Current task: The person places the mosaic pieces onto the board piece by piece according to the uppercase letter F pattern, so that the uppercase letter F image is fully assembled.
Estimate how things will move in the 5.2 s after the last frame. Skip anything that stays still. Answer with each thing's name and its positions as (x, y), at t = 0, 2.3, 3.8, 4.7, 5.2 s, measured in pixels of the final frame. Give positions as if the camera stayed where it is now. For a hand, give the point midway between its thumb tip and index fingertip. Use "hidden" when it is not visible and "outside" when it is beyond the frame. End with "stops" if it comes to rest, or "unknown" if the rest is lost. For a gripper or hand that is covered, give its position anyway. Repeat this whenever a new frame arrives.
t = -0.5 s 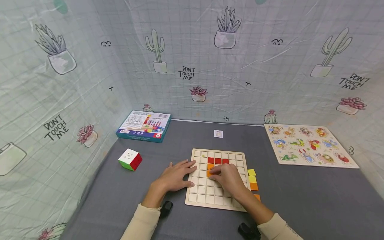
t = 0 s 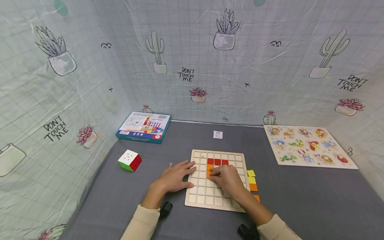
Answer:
orange square mosaic tile: (257, 198) (255, 199) (250, 184) (228, 183) (213, 182)
right hand: (208, 178) (254, 202) (249, 187) (226, 186) (211, 184)

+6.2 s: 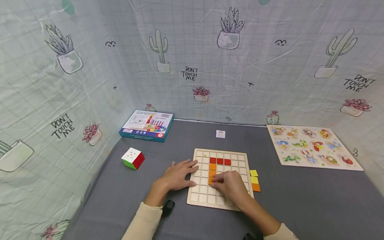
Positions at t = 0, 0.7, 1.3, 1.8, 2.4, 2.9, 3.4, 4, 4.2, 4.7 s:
orange square mosaic tile: (256, 187) (256, 187) (256, 187) (256, 187) (256, 187) (256, 187) (257, 189) (257, 184) (254, 183) (241, 181)
right hand: (210, 184) (210, 186) (213, 184) (242, 182) (255, 189) (255, 191) (255, 191) (255, 186) (253, 184) (239, 183)

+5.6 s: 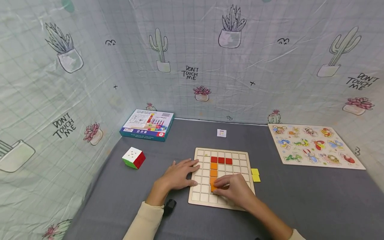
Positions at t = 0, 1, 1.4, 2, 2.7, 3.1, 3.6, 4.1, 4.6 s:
right hand: (211, 190) (211, 192) (212, 193) (217, 188) (248, 173) (254, 172) (253, 175) stops

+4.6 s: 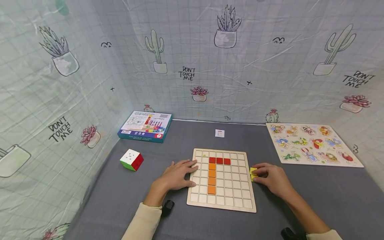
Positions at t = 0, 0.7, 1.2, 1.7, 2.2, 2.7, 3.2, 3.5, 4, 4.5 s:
yellow square mosaic tile: (253, 171) (247, 172) (237, 171) (226, 171) (220, 172) stops
right hand: (251, 177) (246, 175) (236, 174) (226, 173) (220, 176) (218, 177) (218, 178) (218, 178) (218, 179) (222, 175)

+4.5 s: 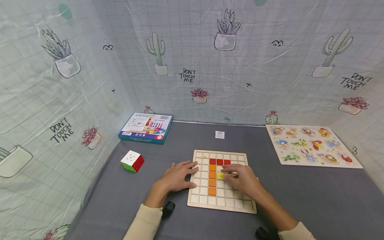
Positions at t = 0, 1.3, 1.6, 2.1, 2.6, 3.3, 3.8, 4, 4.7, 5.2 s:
yellow square mosaic tile: (257, 179) (257, 179) (257, 179) (254, 182) (254, 183) (241, 177) (226, 174) stops
right hand: (222, 176) (254, 180) (254, 182) (255, 186) (254, 186) (240, 179) (225, 177) stops

